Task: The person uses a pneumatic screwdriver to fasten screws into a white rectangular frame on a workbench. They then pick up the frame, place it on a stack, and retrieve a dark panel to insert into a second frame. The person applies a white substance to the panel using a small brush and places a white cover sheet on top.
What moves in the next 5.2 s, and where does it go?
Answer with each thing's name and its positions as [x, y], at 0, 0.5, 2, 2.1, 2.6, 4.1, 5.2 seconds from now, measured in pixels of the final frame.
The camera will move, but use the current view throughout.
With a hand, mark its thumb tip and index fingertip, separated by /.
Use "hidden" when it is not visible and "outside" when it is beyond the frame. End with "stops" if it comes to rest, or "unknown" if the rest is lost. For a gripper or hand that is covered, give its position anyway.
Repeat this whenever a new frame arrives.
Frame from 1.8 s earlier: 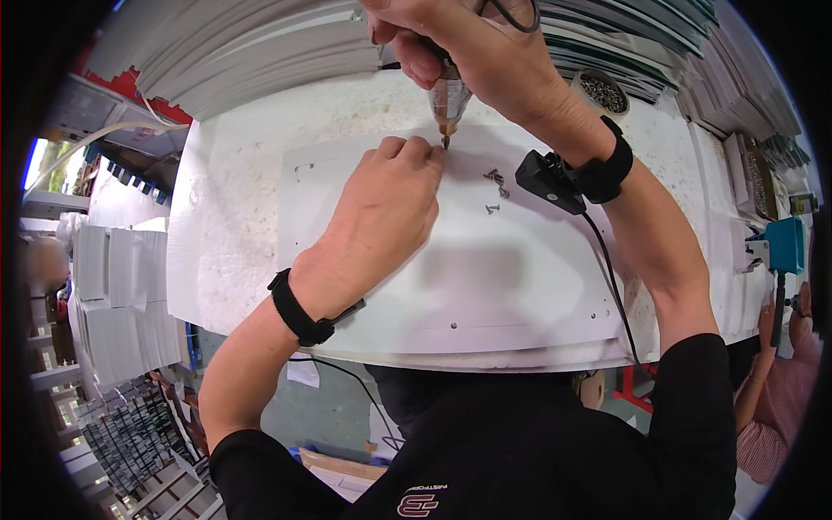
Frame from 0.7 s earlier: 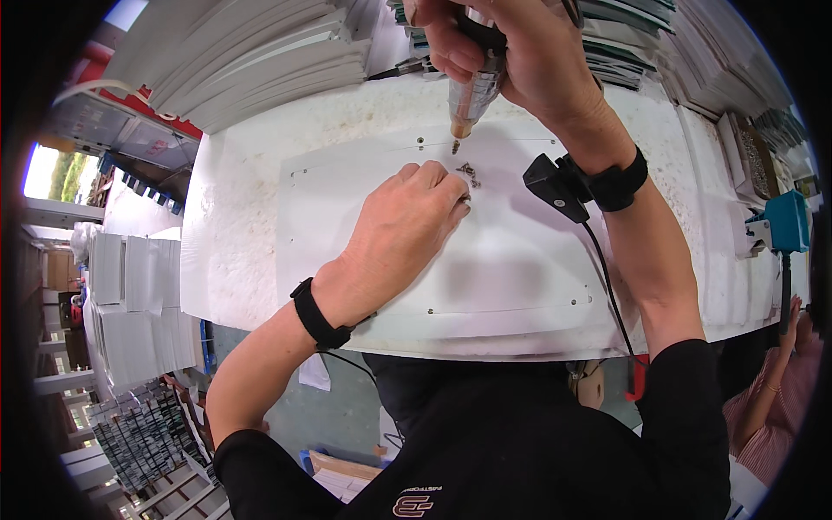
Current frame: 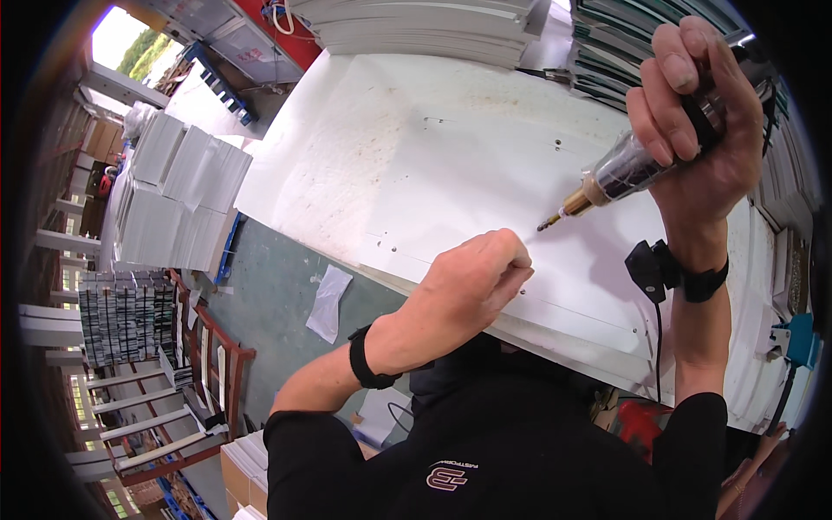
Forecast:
pneumatic screwdriver: [657, 143] [491, 147] [315, 176] [284, 195] [301, 194] [668, 107] [655, 141]
small metal screw: [514, 229] [444, 261] [389, 236] [388, 228] [395, 226] hidden hidden
left hand: [517, 272]/[513, 261] [431, 264]/[423, 246] [383, 246]/[368, 230] [377, 242]/[366, 220] [381, 244]/[373, 221] [560, 209]/[563, 195] [508, 243]/[495, 230]
right hand: [732, 71]/[689, 48] outside/[472, 9] [234, 53]/[267, 105] [208, 128]/[245, 154] [240, 148]/[269, 168] [702, 11]/[679, 39] [721, 41]/[694, 38]

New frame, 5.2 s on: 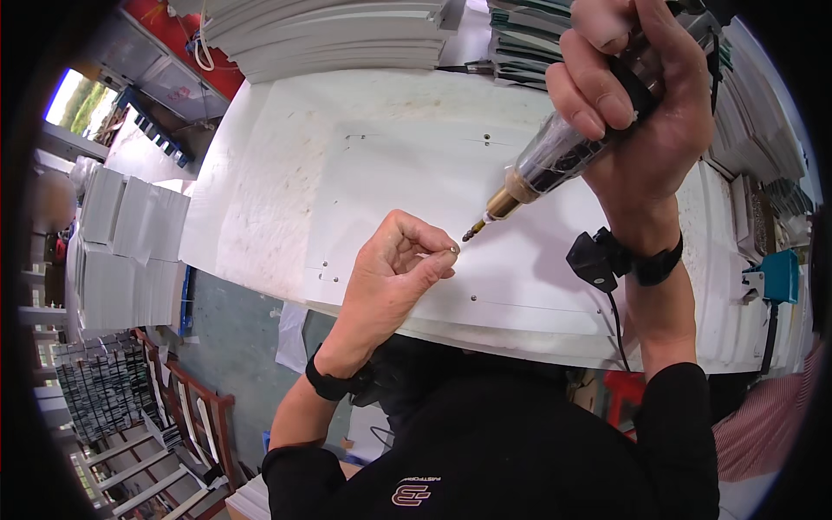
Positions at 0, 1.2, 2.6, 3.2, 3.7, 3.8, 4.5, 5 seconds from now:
pneumatic screwdriver: [591, 123] [342, 146] [276, 159] [524, 57] [636, 81] [634, 80] [585, 107] [556, 107]
small metal screw: [454, 250] [400, 221] [334, 206] hidden hidden hidden [335, 201] [335, 201]
left hand: [450, 252]/[436, 241] [372, 235]/[361, 218] [335, 243]/[341, 224] [397, 225]/[398, 212] [507, 176]/[502, 168] [508, 176]/[502, 169] [456, 222]/[443, 210] [446, 226]/[428, 211]
right hand: [658, 4]/[627, 4] outside/[279, 41] [208, 141]/[238, 152] outside outside/[648, 11] outside/[651, 15] outside outside

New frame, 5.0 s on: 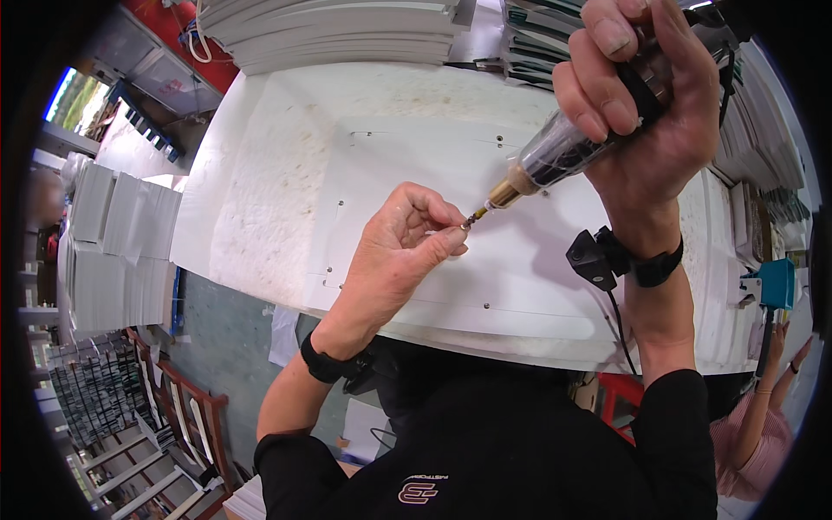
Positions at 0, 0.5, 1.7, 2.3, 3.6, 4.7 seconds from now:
pneumatic screwdriver: [601, 123] [337, 62] [313, 80] [318, 87] [728, 243] [728, 282]
small metal screw: [465, 226] [376, 152] [329, 144] [333, 150] hidden [452, 155]
left hand: [463, 232]/[444, 216] [359, 166]/[355, 144] [351, 199]/[357, 168] [351, 213]/[361, 186] [524, 178]/[528, 171] [578, 298]/[577, 277]
right hand: [676, 6]/[634, 4] outside [246, 30]/[263, 45] [260, 50]/[277, 60] [794, 203]/[762, 196] [806, 255]/[792, 244]

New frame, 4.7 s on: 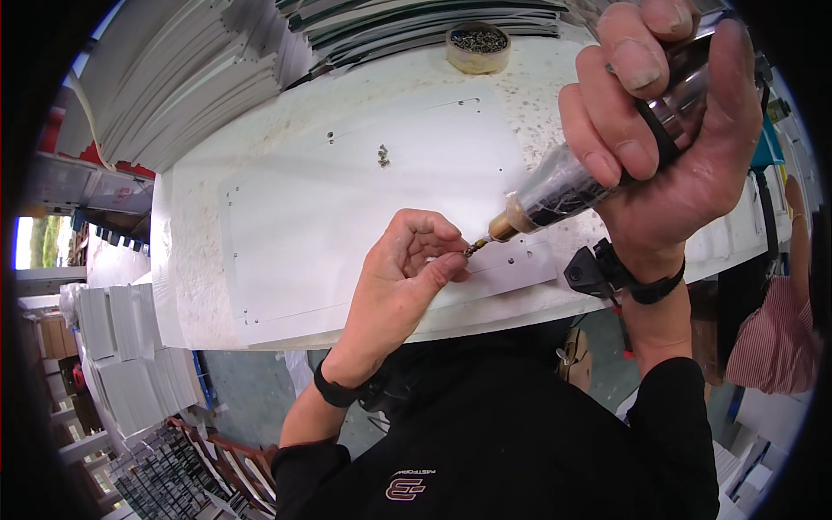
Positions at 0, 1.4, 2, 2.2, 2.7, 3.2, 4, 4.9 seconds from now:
pneumatic screwdriver: [611, 153] [641, 168] [662, 151] [657, 141] [630, 145] [640, 125] [630, 121] [596, 94]
small metal screw: [467, 253] hidden [519, 242] stops
small metal screw: hidden hidden hidden hidden hidden hidden [501, 209] [538, 154]
left hand: [459, 257]/[449, 234] [488, 238]/[504, 212] [366, 149]/[372, 138] [367, 156]/[374, 148] [367, 155]/[354, 149] [476, 206]/[459, 206] [470, 213]/[463, 199] [486, 178]/[488, 162]

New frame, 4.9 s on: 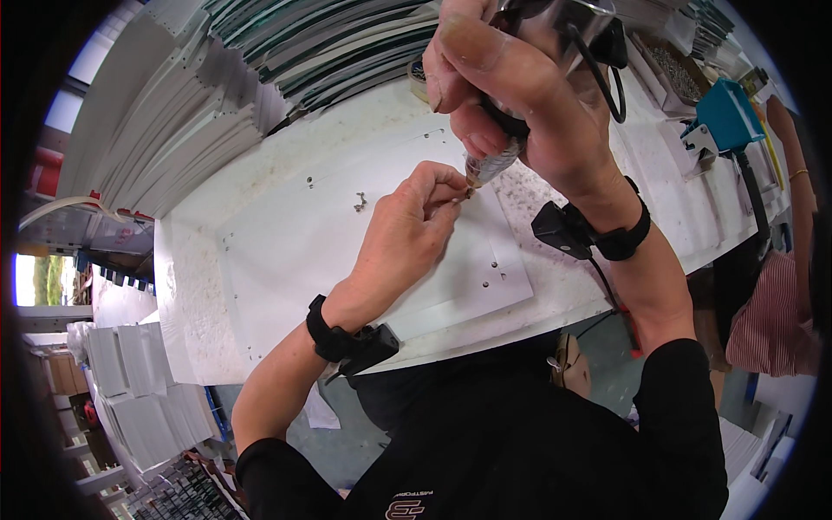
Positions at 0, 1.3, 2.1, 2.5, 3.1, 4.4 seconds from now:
pneumatic screwdriver: [504, 130] [521, 116] [530, 113] [523, 114] [520, 114] [453, 65]
small metal screw: hidden hidden hidden [424, 230] [430, 224] [443, 136]
left hand: [455, 206]/[456, 189] [364, 198]/[366, 184] [364, 201]/[357, 197] [418, 231]/[407, 218] [424, 229]/[416, 212] [431, 157]/[432, 139]
right hand: [441, 29]/[457, 67] [457, 23]/[476, 66] outside/[524, 16] outside outside/[528, 7] outside/[402, 16]

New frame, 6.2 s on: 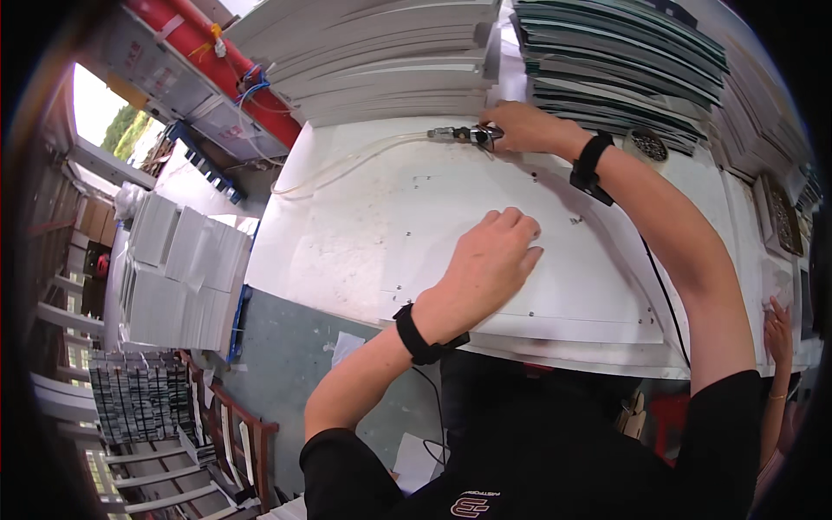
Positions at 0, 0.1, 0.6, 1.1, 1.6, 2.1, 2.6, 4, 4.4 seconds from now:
pneumatic screwdriver: [484, 134] [487, 134] [518, 138] stops
bunch of small screws: [575, 220] [575, 220] [583, 215] [585, 213] [595, 196] [586, 196] [576, 196] hidden hidden
left hand: [533, 253]/[532, 236] [539, 252]/[537, 235] [568, 227]/[576, 210] [563, 218]/[566, 210] [575, 196]/[581, 187] [607, 137]/[603, 133] [559, 206]/[559, 192] unknown
right hand: [491, 146]/[487, 127] [494, 145]/[486, 123] [671, 174]/[664, 148] [699, 231]/[687, 228] [701, 230]/[687, 228] [700, 229]/[686, 228] [701, 226]/[687, 227] [695, 238]/[685, 237] [674, 309]/[676, 283]

